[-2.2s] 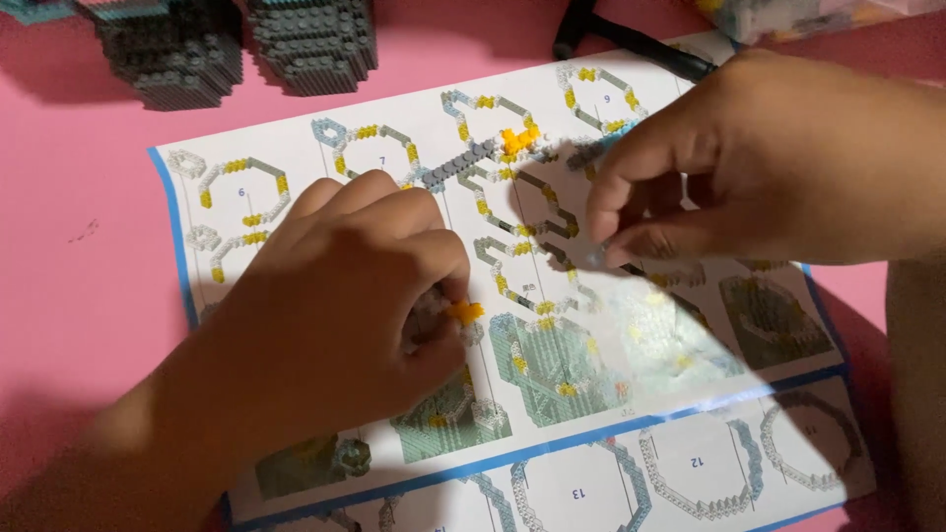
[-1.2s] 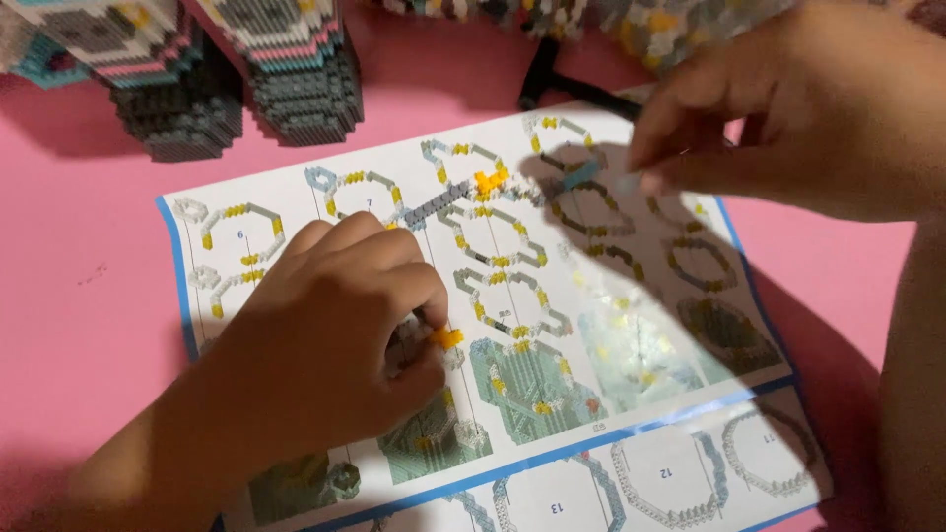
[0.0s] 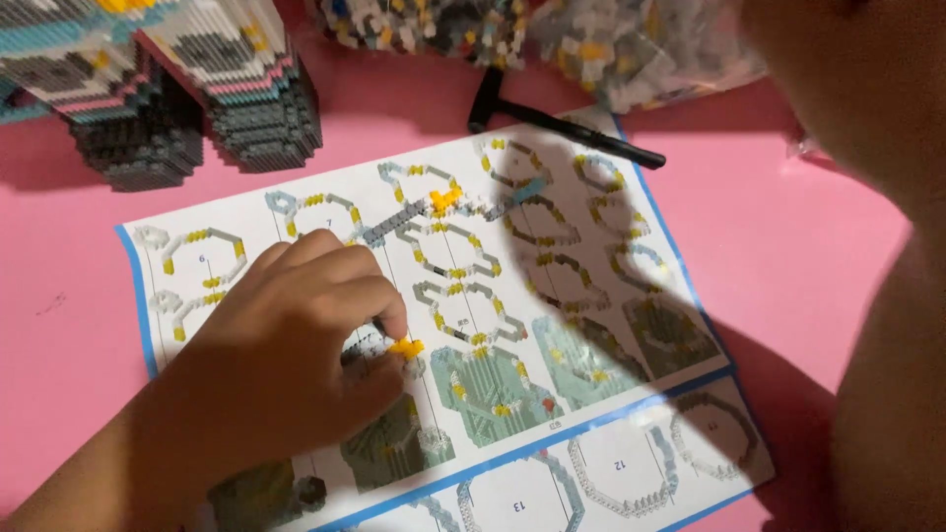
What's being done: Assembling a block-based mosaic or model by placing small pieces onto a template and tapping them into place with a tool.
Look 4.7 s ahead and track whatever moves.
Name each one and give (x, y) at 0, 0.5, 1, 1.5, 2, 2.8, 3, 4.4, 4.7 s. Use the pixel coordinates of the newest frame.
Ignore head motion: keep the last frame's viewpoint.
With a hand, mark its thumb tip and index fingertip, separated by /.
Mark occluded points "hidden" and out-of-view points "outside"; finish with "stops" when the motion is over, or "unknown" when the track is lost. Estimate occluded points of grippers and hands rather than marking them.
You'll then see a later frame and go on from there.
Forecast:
multicolored partial block assembly: (399, 220) (400, 220) (421, 233) (420, 235) (420, 234) (421, 229) (425, 227) (405, 241) (404, 239)
left hand: (388, 369)/(384, 348) (392, 359)/(389, 350) (382, 416)/(421, 351) (399, 397)/(397, 365) (420, 369)/(398, 375) (433, 369)/(414, 356) (420, 373)/(418, 350) (414, 391)/(421, 358) (412, 394)/(418, 357)
right hand: (700, 124)/(699, 143) (558, 380)/(628, 326) (532, 359)/(616, 293) (540, 357)/(613, 282) (538, 365)/(612, 298) (766, 112)/(846, 143) (712, 78)/(751, 132) outside outside

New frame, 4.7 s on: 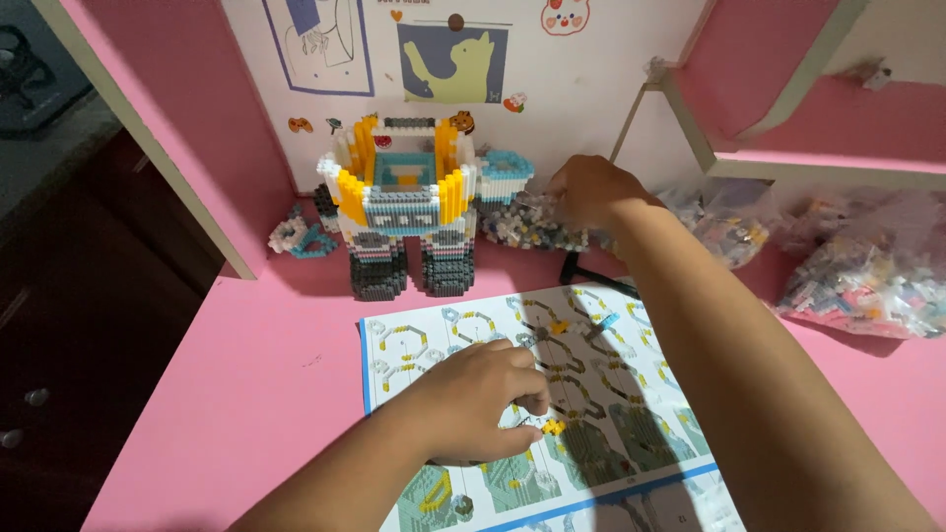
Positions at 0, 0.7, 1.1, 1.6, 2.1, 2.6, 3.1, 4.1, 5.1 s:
multicolored partial block assembly: (534, 338) (533, 340) (535, 339) (539, 343) (540, 344) (525, 345) (504, 348) (518, 345) (479, 371)
tiny yellow block: hidden hidden (575, 191) (571, 288) (567, 407) (574, 409) (584, 400) (585, 403) hidden
left hand: (534, 436)/(535, 416) (534, 438)/(533, 418) (535, 439)/(532, 420) (538, 437)/(527, 421) (532, 446)/(534, 424) (527, 442)/(509, 437) (551, 452)/(524, 442) (540, 424)/(554, 436) (554, 495)/(553, 454)
right hand: (569, 213)/(564, 210) (567, 202)/(561, 220) (578, 199)/(569, 197) (576, 406)/(570, 393) (592, 422)/(562, 385) (579, 418)/(567, 394) (587, 416)/(581, 391) (596, 376)/(588, 376) (590, 413)/(571, 392)

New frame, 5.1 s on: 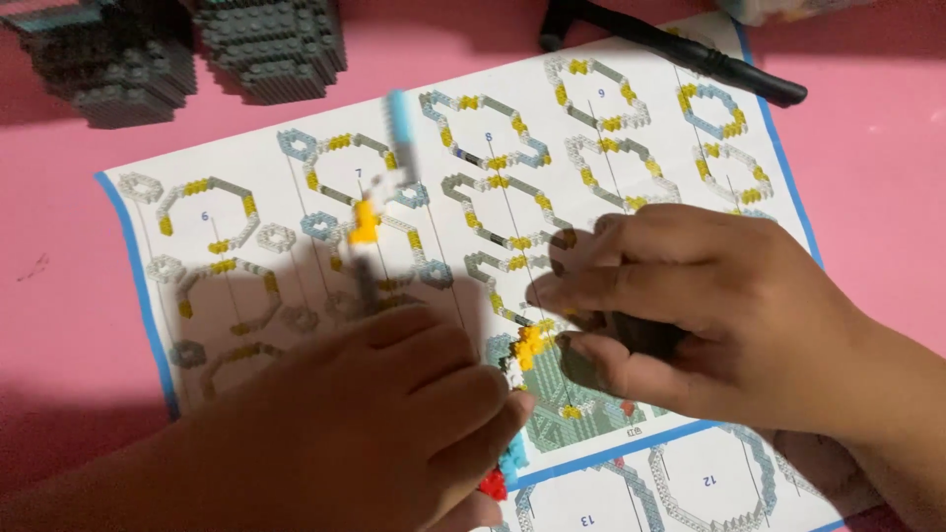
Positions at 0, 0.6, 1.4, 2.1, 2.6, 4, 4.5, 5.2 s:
tiny yellow block: hidden (562, 308) (559, 305) (563, 335) (554, 339) (538, 354) stops
left hand: (500, 467)/(502, 403) (523, 431)/(495, 410) (521, 444)/(488, 431) (514, 497)/(467, 439) (517, 444)/(456, 440) (529, 464)/(451, 452) (527, 465)/(452, 452) (526, 477)/(451, 445)
right hand: (575, 344)/(541, 299) (570, 327)/(546, 293) (575, 332)/(545, 281) (583, 340)/(566, 326) (572, 355)/(556, 330) (555, 360)/(552, 348) (555, 370)/(541, 340) (549, 374)/(537, 330)

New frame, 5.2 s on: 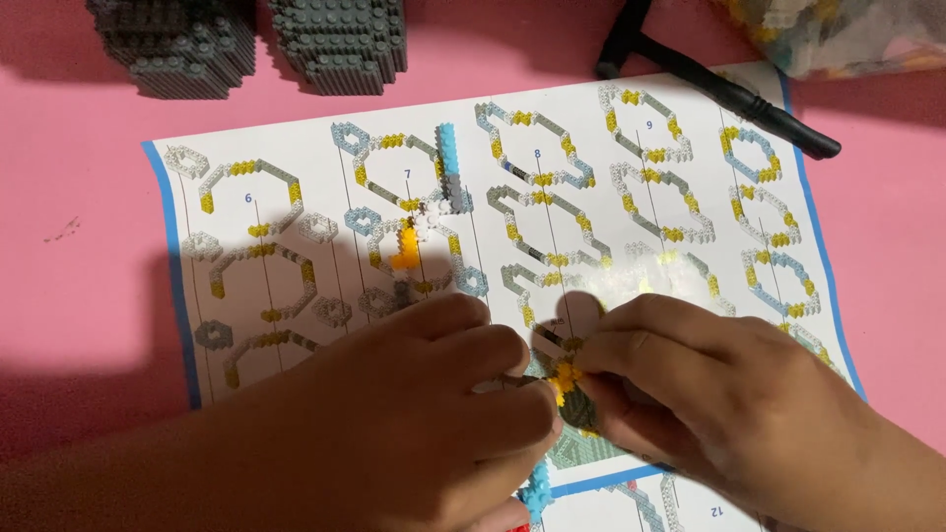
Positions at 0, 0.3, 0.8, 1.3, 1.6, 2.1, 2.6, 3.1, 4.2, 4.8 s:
left hand: (563, 496)/(492, 457) (568, 488)/(494, 458) (561, 489)/(487, 452) (563, 498)/(493, 461) (552, 502)/(494, 458) (557, 466)/(488, 452) (555, 494)/(499, 447) (552, 496)/(493, 457) (554, 485)/(491, 456) (557, 496)/(509, 444)
right hand: (582, 394)/(578, 350) (583, 394)/(582, 349) (583, 400)/(574, 353) (583, 396)/(576, 350) (582, 393)/(576, 350) (584, 397)/(574, 357) (584, 399)/(572, 353) (585, 401)/(570, 352) (586, 402)/(569, 354) (598, 435)/(552, 314)

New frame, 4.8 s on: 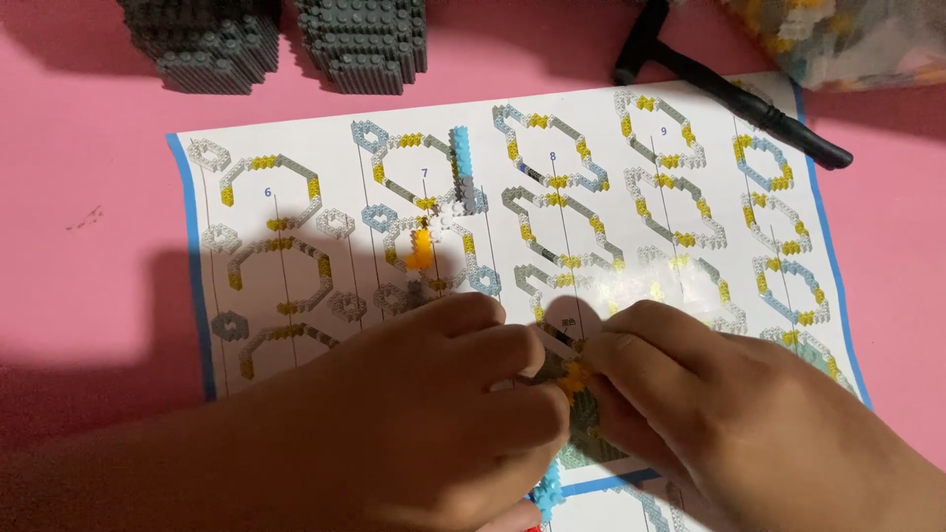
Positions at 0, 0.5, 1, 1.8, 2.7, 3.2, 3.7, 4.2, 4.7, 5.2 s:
multicolored partial block assembly: (421, 267) (415, 267) (419, 270) (413, 275) (415, 274) (415, 272) (415, 274) (414, 273) (417, 274) (392, 266)
tiny yellow block: (578, 371) (600, 352) (606, 370) (587, 363) (598, 348) (594, 383) (589, 376) (588, 375) (582, 370) (578, 352)
left hand: (567, 498)/(520, 446) (566, 501)/(525, 461) (559, 429)/(547, 422) (543, 441)/(520, 430) (570, 486)/(518, 430) (545, 425)/(523, 424) (552, 459)/(529, 425) (550, 502)/(525, 429) (567, 515)/(523, 426) (530, 433)/(514, 408)
right hand: (605, 440)/(564, 318) (635, 361)/(599, 332) (628, 395)/(628, 393) (614, 395)/(600, 375) (613, 372)/(610, 355) (622, 408)/(643, 413) (602, 390)/(605, 391) (608, 395)/(600, 392) (587, 414)/(583, 383) (764, 152)/(790, 102)

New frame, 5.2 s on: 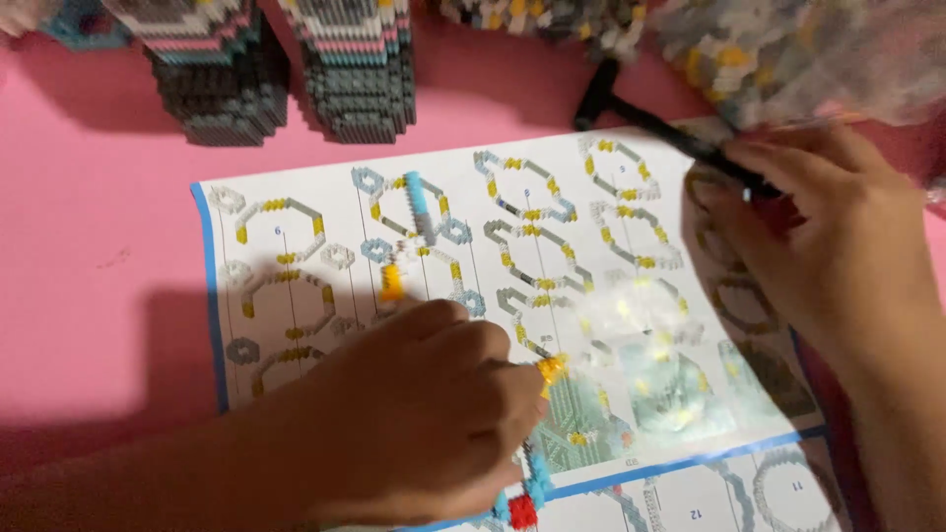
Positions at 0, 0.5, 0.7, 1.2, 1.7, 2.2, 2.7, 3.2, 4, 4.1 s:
multicolored partial block assembly: (390, 291) (371, 275) (372, 278) (370, 276) (373, 277) (375, 279) (372, 278) (380, 281) stops
small black hammer: (684, 140) (668, 315) (660, 319) (669, 316) (721, 322) (656, 317) (658, 333) (632, 200) (635, 279) (639, 310)
tiny yellow block: (557, 364) (535, 347) (533, 346) (535, 346) (537, 347) (536, 350) (532, 347) (541, 349) stops
left hand: (517, 439)/(501, 416) (502, 422)/(481, 393) (505, 423)/(479, 397) (508, 424)/(476, 397) (511, 424)/(489, 391) (511, 423)/(476, 397) (509, 429)/(469, 404) (519, 420)/(508, 399) (522, 420)/(526, 386) (523, 416)/(521, 389)
right hand: (713, 184)/(730, 142) (765, 311)/(734, 296) (750, 308)/(725, 314) (756, 301)/(738, 315) (788, 302)/(767, 323) (750, 306)/(727, 315) (748, 316)/(731, 324) (718, 227)/(712, 223) (727, 255)/(716, 255) (709, 289)/(702, 297)

